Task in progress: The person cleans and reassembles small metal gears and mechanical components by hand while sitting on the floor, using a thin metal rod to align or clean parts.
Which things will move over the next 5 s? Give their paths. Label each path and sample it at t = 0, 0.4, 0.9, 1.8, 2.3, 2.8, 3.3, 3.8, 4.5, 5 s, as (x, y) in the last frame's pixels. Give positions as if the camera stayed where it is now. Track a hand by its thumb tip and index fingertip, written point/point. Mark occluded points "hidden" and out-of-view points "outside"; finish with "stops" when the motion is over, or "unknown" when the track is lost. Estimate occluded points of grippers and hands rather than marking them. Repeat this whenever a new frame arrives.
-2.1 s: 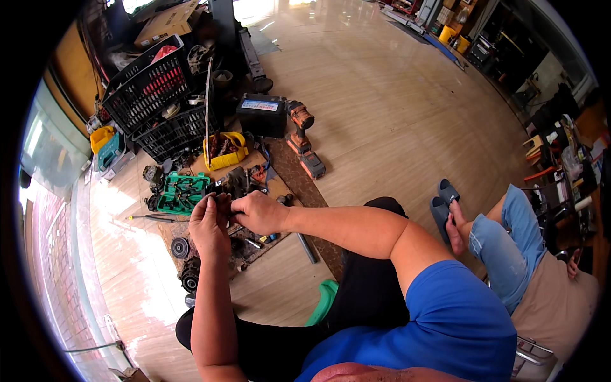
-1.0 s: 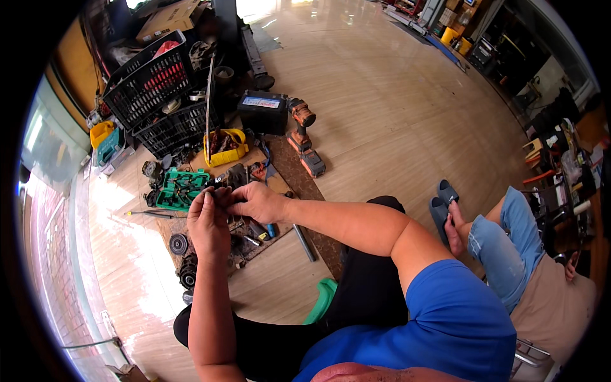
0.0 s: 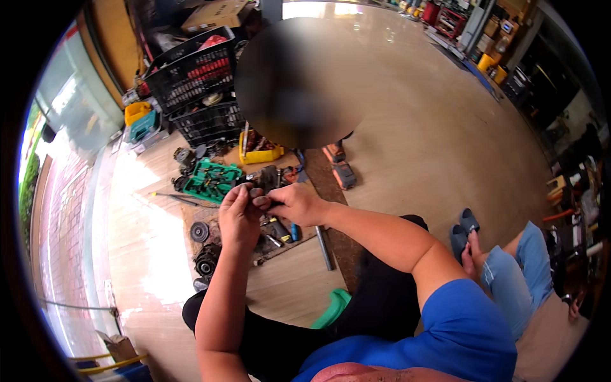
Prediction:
small round metal gear part: (251, 190) (255, 191) (249, 191) (248, 191) (258, 195) (256, 195) (266, 200) (276, 205) (280, 205) (271, 199)
left hand: (244, 188)/(248, 184) (247, 189)/(253, 186) (240, 188)/(244, 183) (239, 188)/(244, 185) (249, 191)/(256, 188) (248, 191)/(254, 190) (260, 195)/(266, 196) (274, 206)/(280, 209) (278, 214)/(280, 212) (270, 202)/(272, 200)
right hand: (268, 214)/(265, 205) (272, 215)/(269, 208) (272, 214)/(275, 206) (270, 218)/(271, 211) (272, 216)/(274, 211) (277, 216)/(274, 214) (276, 215)/(278, 212) (284, 208)/(285, 204) (281, 204)/(286, 200) (278, 198)/(280, 193)

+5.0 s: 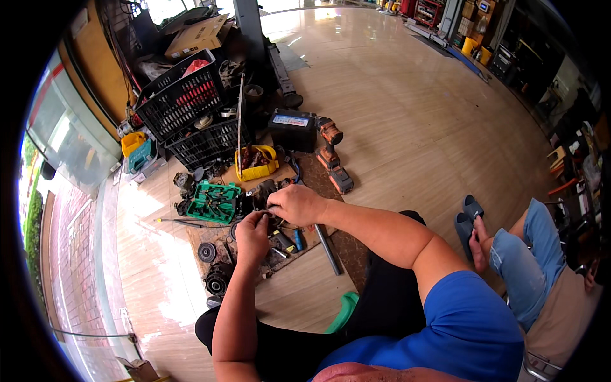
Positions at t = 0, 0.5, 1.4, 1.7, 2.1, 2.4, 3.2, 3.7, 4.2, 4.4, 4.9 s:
small round metal gear part: (266, 213) (262, 208) (256, 208) (250, 205) (248, 204) (249, 205) (256, 206) (255, 206) (259, 207) (261, 208) (264, 208)
left hand: (266, 217)/(268, 214) (260, 210)/(259, 203) (249, 208)/(252, 202) (243, 207)/(246, 200) (241, 208)/(243, 201) (241, 209)/(244, 201) (248, 210)/(252, 203) (247, 211)/(251, 203) (252, 212)/(257, 204) (254, 212)/(260, 204) (258, 212)/(264, 205)
right hand: (273, 211)/(275, 207) (270, 220)/(270, 215) (267, 226)/(264, 222) (268, 222)/(265, 220) (267, 226)/(266, 224) (263, 226)/(260, 220) (261, 221)/(257, 215) (262, 224)/(254, 214) (263, 225)/(259, 217) (262, 224)/(256, 215) (264, 221)/(260, 212)

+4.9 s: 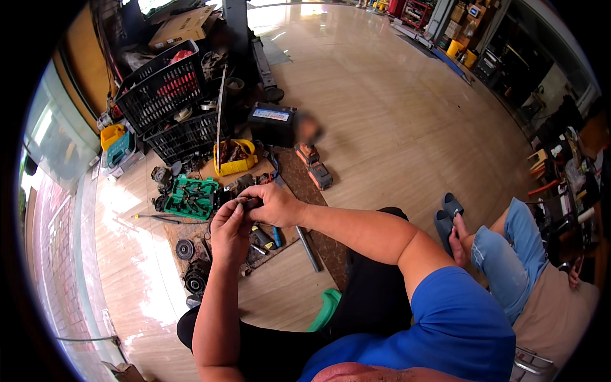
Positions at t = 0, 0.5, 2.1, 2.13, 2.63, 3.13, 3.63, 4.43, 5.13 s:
small round metal gear part: (244, 202) (240, 203) (230, 201) (230, 201) (229, 201) (227, 200) (238, 205) (261, 216) (258, 213)
left hand: (238, 207)/(245, 200) (233, 206)/(239, 199) (222, 204)/(228, 198) (222, 204)/(228, 198) (221, 203)/(227, 197) (218, 203)/(224, 198) (230, 204)/(236, 200) (265, 225)/(270, 222) (261, 222)/(263, 219)
right hand: (244, 217)/(240, 207) (244, 220)/(236, 208) (250, 225)/(229, 193) (250, 225)/(229, 192) (251, 224)/(229, 193) (252, 225)/(232, 193) (256, 228)/(251, 223) (263, 217)/(268, 212) (259, 211)/(265, 206)

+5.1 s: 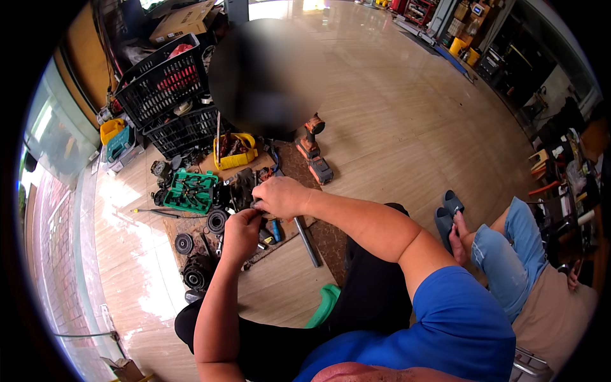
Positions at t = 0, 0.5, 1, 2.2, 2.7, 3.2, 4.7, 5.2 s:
small round metal gear part: (257, 207) (242, 198) (231, 196) (225, 196) (234, 197) (234, 197) (247, 197) (226, 192)
left hand: (260, 216)/(261, 214) (238, 200)/(241, 196) (223, 200)/(224, 191) (216, 198)/(221, 192) (226, 201)/(231, 194) (226, 201)/(232, 194) (236, 197)/(244, 190) (220, 193)/(221, 185)
right hand: (258, 205)/(264, 201) (249, 205)/(246, 199) (245, 213)/(241, 208) (244, 222)/(236, 214) (244, 218)/(236, 206) (243, 219)/(235, 207) (251, 214)/(242, 204) (248, 200)/(246, 199)

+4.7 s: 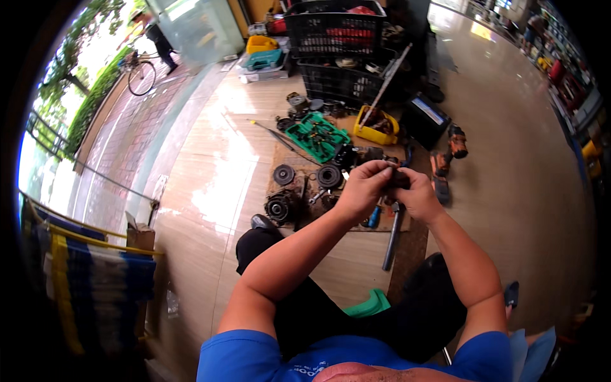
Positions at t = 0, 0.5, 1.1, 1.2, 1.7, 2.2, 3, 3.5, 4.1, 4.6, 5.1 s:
small round metal gear part: (395, 174) (377, 158) (378, 161) (384, 160) (389, 167) (387, 170) (387, 171) (387, 171) hidden hidden hidden
thin metal rod: hidden (395, 173) (386, 187) (392, 185) (396, 186) stops
left hand: (389, 168)/(397, 167) (371, 156)/(374, 149) (376, 162)/(379, 152) (379, 161)/(383, 151) (381, 165)/(388, 158) stops
right hand: (389, 190)/(385, 177) (392, 177)/(389, 175) (382, 189)/(379, 186) (384, 189)/(381, 185) (382, 195)/(382, 187) (381, 200)/(384, 191) stops

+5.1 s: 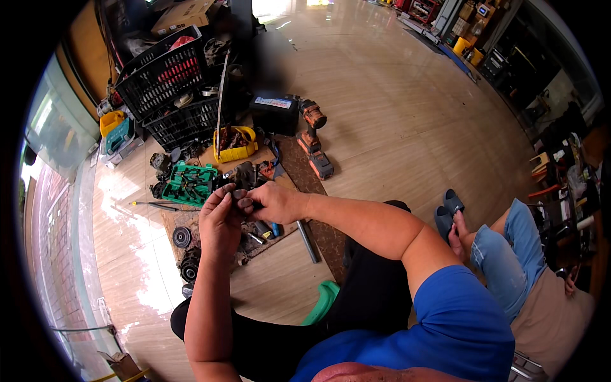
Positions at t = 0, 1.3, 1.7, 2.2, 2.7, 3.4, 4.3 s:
right hand: (250, 219)/(250, 210) (254, 216)/(263, 206) (256, 216)/(263, 206) (261, 212)/(264, 208) (261, 212)/(265, 207) (265, 209)/(266, 205) (259, 202)/(261, 197)

